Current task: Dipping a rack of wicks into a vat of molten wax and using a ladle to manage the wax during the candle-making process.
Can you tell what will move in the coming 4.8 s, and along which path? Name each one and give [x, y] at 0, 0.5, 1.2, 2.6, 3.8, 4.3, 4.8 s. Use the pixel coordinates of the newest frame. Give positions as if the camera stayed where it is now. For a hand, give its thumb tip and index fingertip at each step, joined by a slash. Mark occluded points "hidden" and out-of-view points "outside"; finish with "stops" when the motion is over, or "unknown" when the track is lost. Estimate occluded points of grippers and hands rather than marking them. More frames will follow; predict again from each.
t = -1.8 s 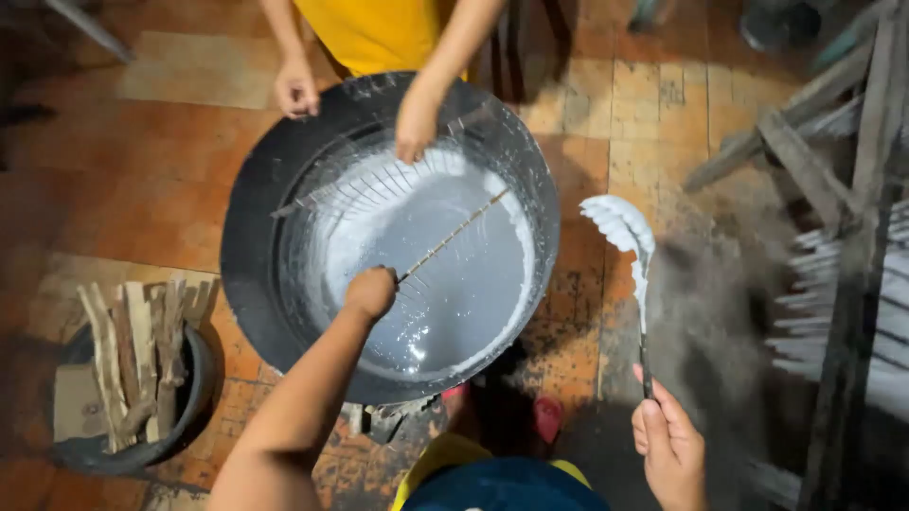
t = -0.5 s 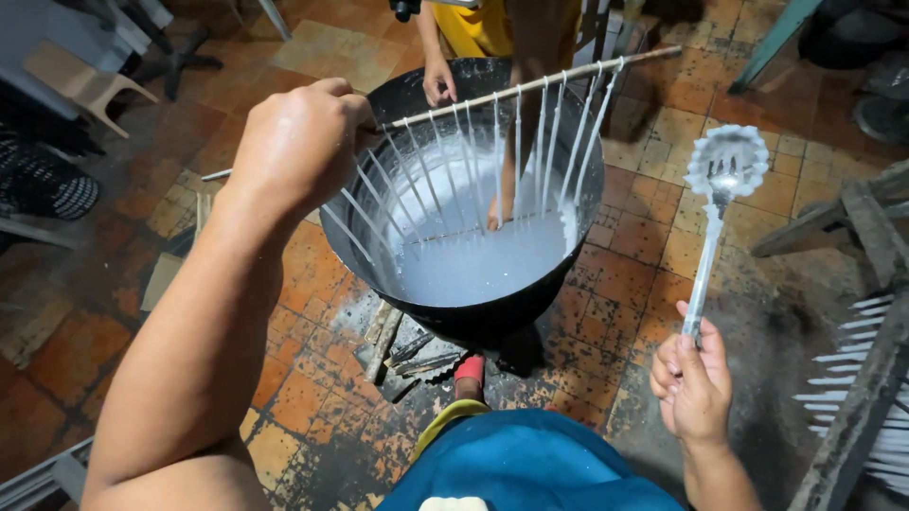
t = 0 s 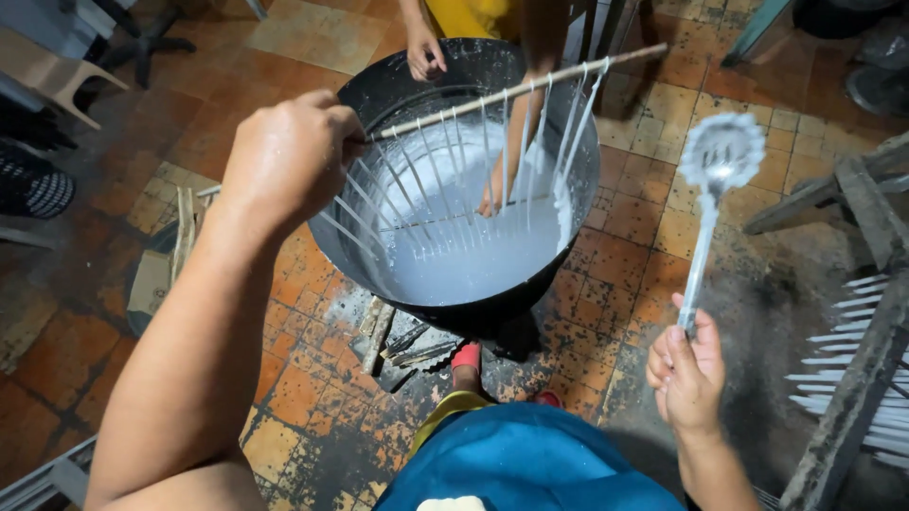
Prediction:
wooden stick with hanging wicks: [454, 116] [456, 146] [440, 145] [486, 213] [448, 124] [466, 128] [452, 142]
wax-coated metal ladle: [707, 217] [593, 33] [573, 59] [679, 266] outside outside [714, 20]
left hand: [363, 140]/[362, 140] [376, 167]/[374, 165] [362, 160]/[369, 169] [447, 228]/[448, 231] [371, 144]/[374, 139] [443, 119]/[458, 129] [433, 157]/[423, 133]
right hand: [673, 333]/[677, 299] [559, 126]/[561, 109] [560, 122]/[561, 93] [633, 327]/[633, 324] [648, 50]/[626, 66] [665, 47]/[648, 68] [665, 56]/[648, 79]

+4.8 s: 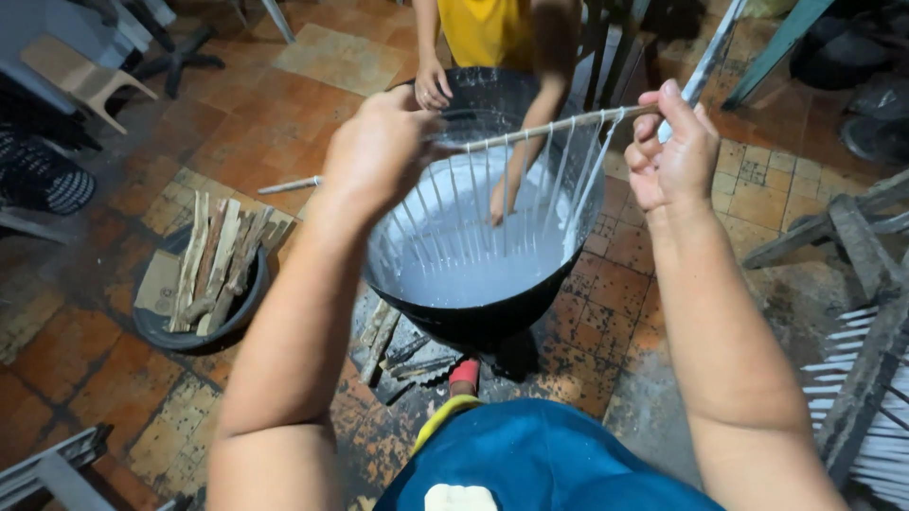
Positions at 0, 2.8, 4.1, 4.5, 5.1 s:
wooden stick with hanging wicks: [472, 149] hidden hidden hidden [143, 492]
wax-coated metal ladle: [710, 54] [537, 249] [437, 222] [508, 283] [408, 246]
right hand: [667, 83]/[651, 102] [554, 231]/[562, 236] [476, 219]/[464, 224] [522, 260]/[519, 272] [444, 245]/[432, 251]

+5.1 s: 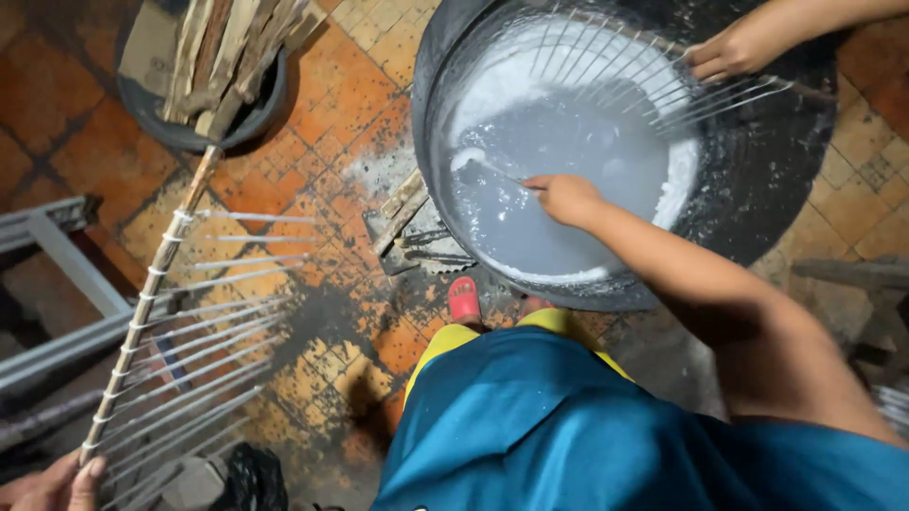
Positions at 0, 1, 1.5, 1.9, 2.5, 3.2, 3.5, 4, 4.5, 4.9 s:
wooden stick with hanging wicks: [156, 369] [338, 75] [738, 138] [795, 203] [638, 212] [595, 179] [600, 181] [680, 149] [806, 152] [836, 205]
wax-coated metal ladle: [497, 170] [635, 296] [769, 359] [819, 391] [821, 405] [739, 403] [744, 398] [831, 395] outside outside
left hand: [90, 457]/[92, 444] [146, 153]/[174, 145] [607, 163]/[607, 139] [675, 205]/[676, 186] [579, 205]/[572, 202] [544, 182]/[538, 180] [548, 182]/[541, 180] [604, 138]/[604, 138] [705, 145]/[701, 127] [739, 187]/[717, 171]
right hand: [545, 191]/[522, 186] [648, 398]/[631, 365] [715, 439]/[708, 411] [743, 449]/[731, 424] [732, 446]/[730, 436] [666, 434]/[665, 429] [670, 427]/[667, 422] [735, 419]/[738, 410] outside outside

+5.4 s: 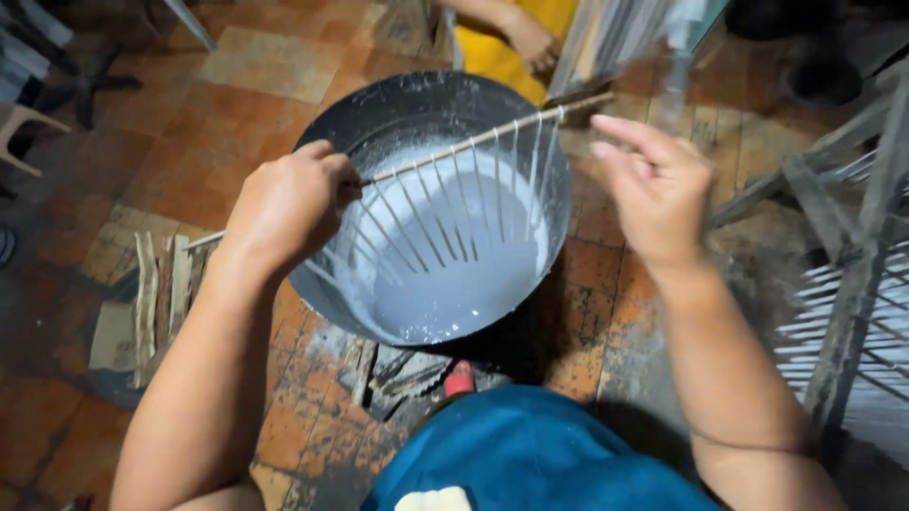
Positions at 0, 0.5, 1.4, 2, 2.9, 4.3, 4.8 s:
wooden stick with hanging wicks: [419, 166] [439, 208] [474, 235] [421, 133] [350, 100] [337, 117] [364, 145]
wax-coated metal ladle: [677, 78] [720, 224] [637, 304] [616, 238] [510, 258] [456, 227] [439, 293]
left hand: [351, 190]/[344, 192] [391, 226]/[391, 227] [437, 253]/[434, 255] [367, 156]/[371, 161] [311, 122]/[309, 120] [301, 136]/[299, 134] [324, 165]/[323, 164]
right hand: [594, 147]/[596, 123] [649, 319]/[650, 300] [588, 382]/[589, 367] [616, 328]/[650, 284] [527, 239]/[535, 255] [493, 233]/[500, 243] [469, 301]/[469, 309]

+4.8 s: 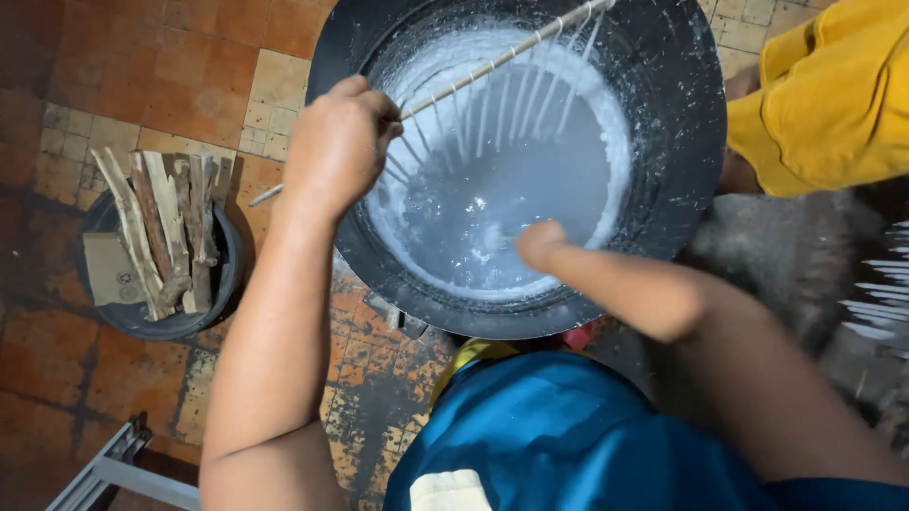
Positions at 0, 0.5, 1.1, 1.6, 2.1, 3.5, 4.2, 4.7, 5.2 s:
wooden stick with hanging wicks: [457, 88] [516, 111] [539, 156] [521, 150] [517, 123] [625, 302] outside outside outside
wax-coated metal ladle: [500, 238] [522, 270] [581, 268] [582, 258] [675, 291] outside outside outside outside
left hand: [399, 125]/[394, 120] [456, 148]/[453, 146] [492, 191]/[486, 191] [486, 183]/[484, 186] [459, 152]/[465, 146] [505, 283]/[536, 269] outside outside outside
right hand: [538, 250]/[534, 256] [587, 301]/[561, 291] [647, 322]/[618, 300] [637, 344]/[617, 301] [721, 406]/[714, 365] outside outside outside outside

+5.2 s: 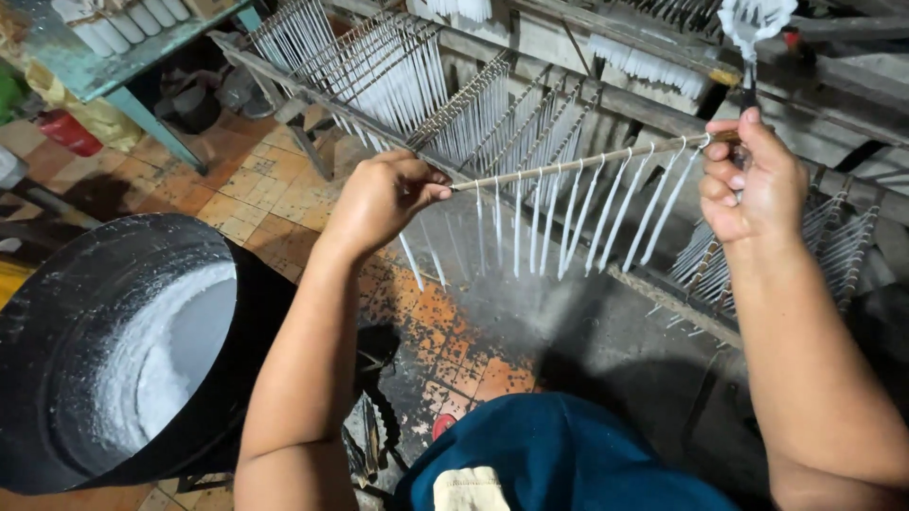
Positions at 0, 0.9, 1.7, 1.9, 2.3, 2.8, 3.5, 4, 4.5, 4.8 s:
wooden stick with hanging wicks: [511, 180] [567, 182] [640, 169] [653, 142] [660, 78] [651, 83] [592, 151] [583, 145] [576, 149] [576, 152]
wax-coated metal ladle: [748, 78] [824, 96] outside outside outside outside outside outside outside outside
left hand: [453, 198]/[431, 196] [493, 196]/[487, 190] [563, 181]/[556, 174] [580, 156]/[575, 149] [619, 84]/[621, 71] [623, 90]/[623, 90] [583, 168]/[580, 167] [565, 167]/[570, 166] [559, 172]/[563, 171] [564, 173]/[562, 176]
right hand: [749, 110]/[715, 128] [738, 182]/[743, 165] [808, 199]/[828, 179] [856, 254]/[873, 236] [895, 337]/[904, 320] outside [869, 340]/[863, 335] [858, 346]/[855, 332] [847, 313]/[853, 307] [841, 328]/[849, 327]

